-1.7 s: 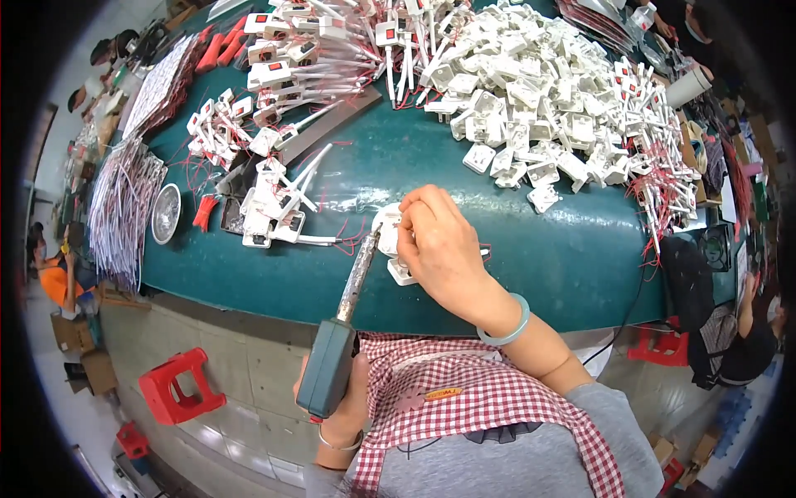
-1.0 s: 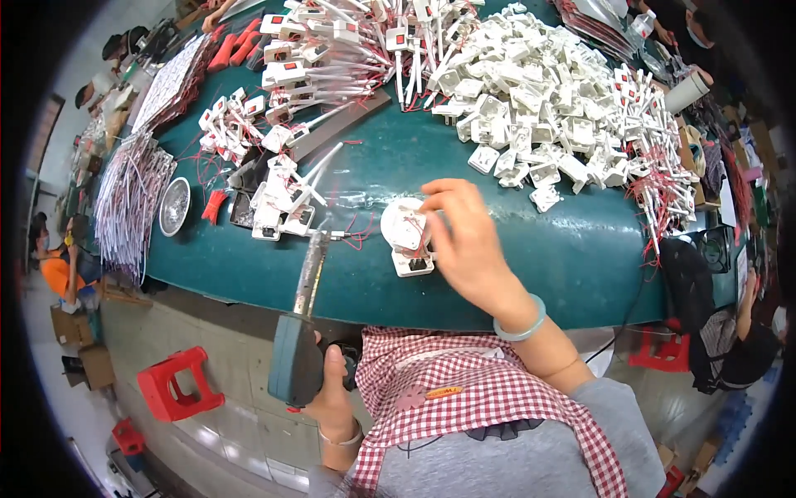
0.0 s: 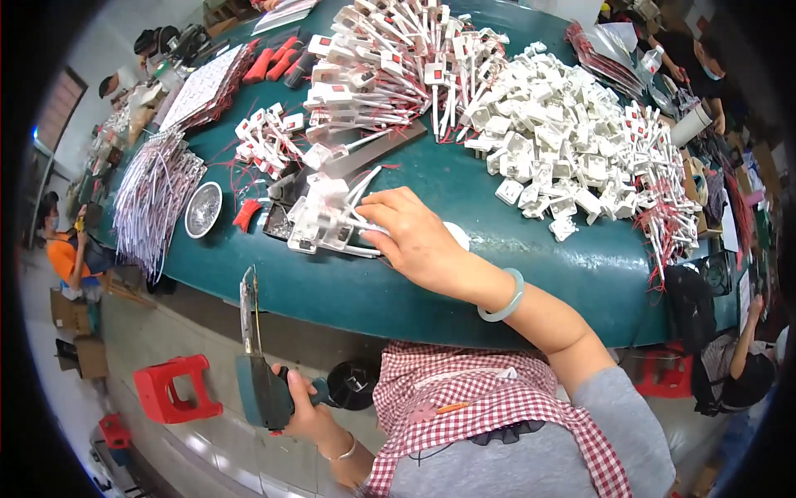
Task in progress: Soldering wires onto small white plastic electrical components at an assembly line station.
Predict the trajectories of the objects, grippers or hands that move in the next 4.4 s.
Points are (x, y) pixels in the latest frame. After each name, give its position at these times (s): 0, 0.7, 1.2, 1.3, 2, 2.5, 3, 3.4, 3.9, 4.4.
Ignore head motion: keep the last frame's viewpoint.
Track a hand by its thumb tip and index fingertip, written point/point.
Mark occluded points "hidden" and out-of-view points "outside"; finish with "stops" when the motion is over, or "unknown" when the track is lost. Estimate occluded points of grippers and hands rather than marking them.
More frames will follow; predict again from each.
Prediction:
dark green soldering gun: (261, 380) (259, 369) (265, 360) (269, 358) (275, 365) (279, 357) (277, 348) (276, 354) (276, 348) (348, 268)
white switch unit with stem and red wires: hidden (346, 220) (358, 248) (408, 245) (464, 256) (463, 245) stops
small white plastic housing: hidden hidden (346, 210) (371, 215) (445, 252) (444, 245) stops
left hand: (289, 371)/(268, 367) (284, 361)/(268, 356) (296, 351)/(276, 344) (299, 349)/(279, 342) (306, 358)/(288, 351) (308, 351)/(288, 343) (309, 344)/(289, 335) (306, 346)/(289, 340) (308, 342)/(290, 335) (387, 277)/(369, 267)
right hand: (370, 233)/(363, 212) (346, 202)/(344, 191) (347, 205)/(319, 196) (371, 216)/(338, 198) (444, 253)/(438, 257) (442, 245)/(432, 244) (446, 247)/(431, 239) (438, 251)/(422, 242) (470, 207)/(469, 198) (463, 218)/(463, 214)

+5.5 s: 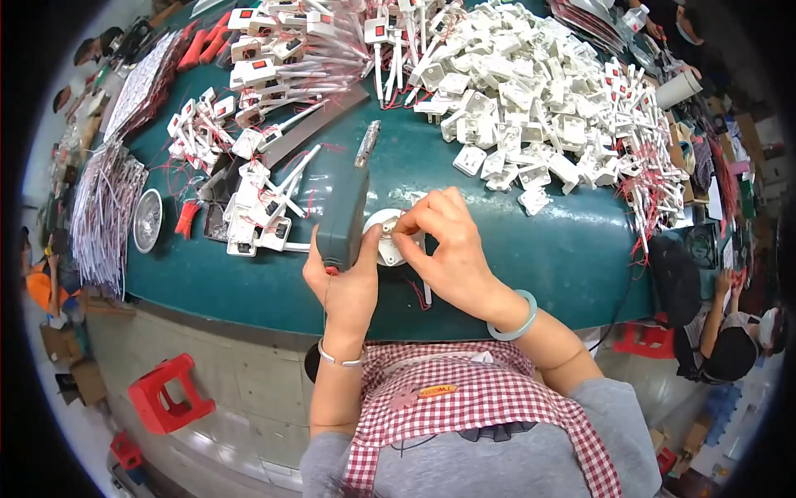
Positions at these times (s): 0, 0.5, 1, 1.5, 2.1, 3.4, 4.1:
dark green soldering gun: (345, 212) (311, 334) (322, 350) (326, 347) (321, 358) (300, 368) (147, 408)
left hand: (375, 227)/(356, 220) (345, 339)/(319, 326) (354, 360)/(329, 357) (363, 361)/(342, 362) (363, 366)/(338, 363) (343, 371)/(320, 372) (174, 389)/(161, 389)
right hand: (401, 239)/(407, 235) (399, 237)/(405, 234) (396, 237)/(402, 234) (391, 235)/(395, 232) (392, 235)/(394, 231) (392, 232)/(394, 230) (403, 222)/(409, 223)

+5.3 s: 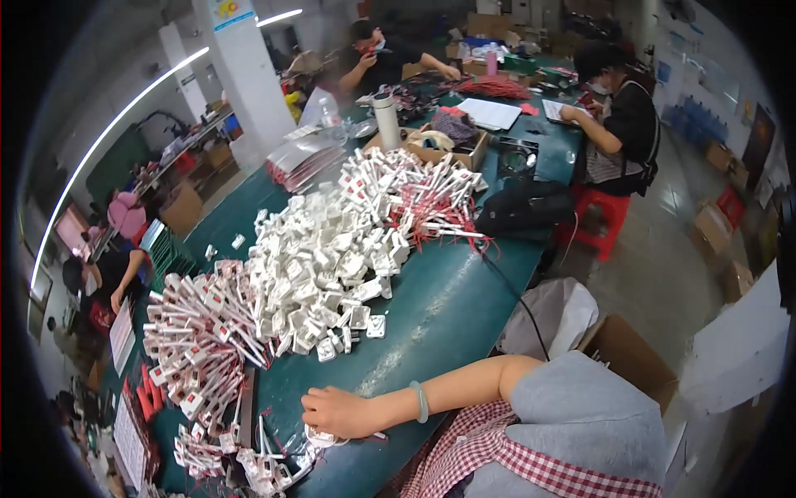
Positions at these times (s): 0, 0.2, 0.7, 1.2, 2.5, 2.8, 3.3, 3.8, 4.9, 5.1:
white switch unit with stem and red wires: (361, 438) (361, 438) (361, 438) (361, 438) (361, 438) (361, 438) (322, 407) (327, 402) (230, 444) (246, 471)
small white plastic housing: (321, 438) (321, 438) (321, 438) (321, 438) (321, 438) (321, 438) (321, 438) (321, 438) (257, 446) (251, 449)
right hand: (319, 432)/(316, 425) (311, 429)/(304, 421) (364, 381)/(354, 363) (288, 402)/(248, 360) (375, 393)/(376, 397) (375, 389)/(374, 396) (380, 433)/(377, 423) (381, 427)/(382, 423) (287, 439)/(281, 435) (296, 448)/(287, 445)

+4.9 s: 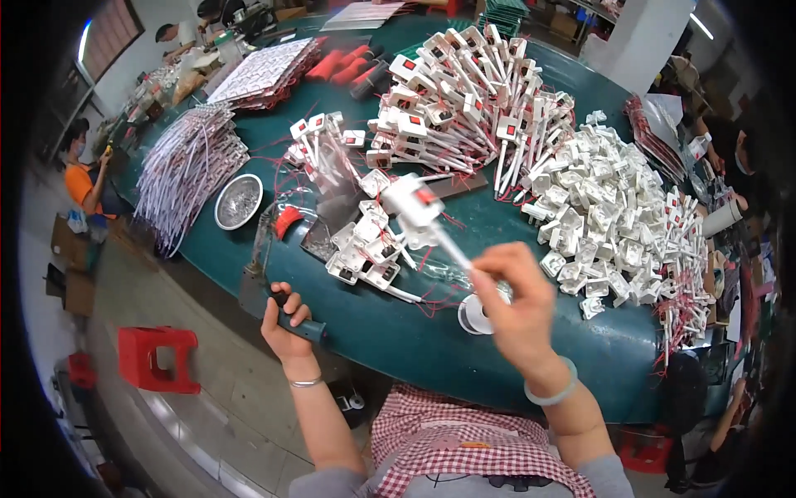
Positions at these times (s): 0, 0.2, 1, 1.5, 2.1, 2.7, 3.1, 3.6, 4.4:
dark green soldering gun: (256, 291) (257, 292) (252, 295) (245, 287) (239, 282) (241, 283) (245, 283) (247, 285) (249, 290)
white switch unit with stem and red wires: (414, 203) (371, 229) stops
small white plastic housing: (419, 232) (398, 218) stops
white switch unit with stem and red wires: (376, 183) (376, 183) (390, 171) (458, 217) (455, 225) stops
small white plastic housing: hidden hidden hidden hidden (551, 238) (544, 286) (503, 307) (489, 312) (485, 309)
left hand: (267, 301)/(272, 288) (266, 300)/(274, 287) (260, 307)/(268, 292) (250, 304)/(258, 290) (244, 297)/(252, 286) (247, 295)/(254, 286) (250, 294)/(257, 282) stops
right hand: (475, 282)/(476, 272) (451, 287)/(450, 275) (417, 179)/(413, 172) (480, 231)/(476, 225) (548, 249)/(557, 225) (567, 271)/(535, 262) (487, 315)/(505, 289) (471, 318)/(498, 297) (483, 320)/(512, 277)

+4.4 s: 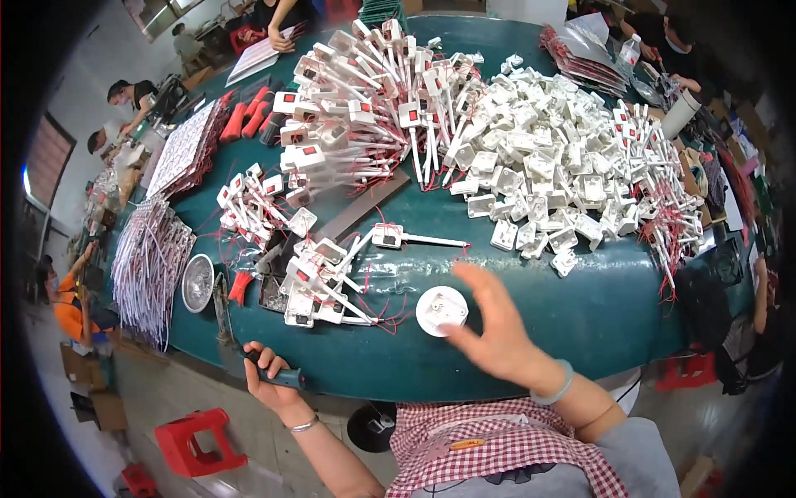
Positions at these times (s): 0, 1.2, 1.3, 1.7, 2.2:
dark green soldering gun: (236, 357) (410, 349) (412, 353) (429, 361) (417, 358)
white switch unit with stem and red wires: (388, 235) (463, 358) (463, 360) (469, 362) (487, 374)
left hand: (242, 360)/(245, 347) (448, 362)/(425, 339) (447, 363)/(426, 343) (460, 366)/(445, 358) (455, 368)/(434, 348)
right hand: (446, 322)/(461, 268) (511, 352)/(510, 341) (506, 355)/(505, 345) (479, 362)/(479, 346) (484, 358)/(484, 352)

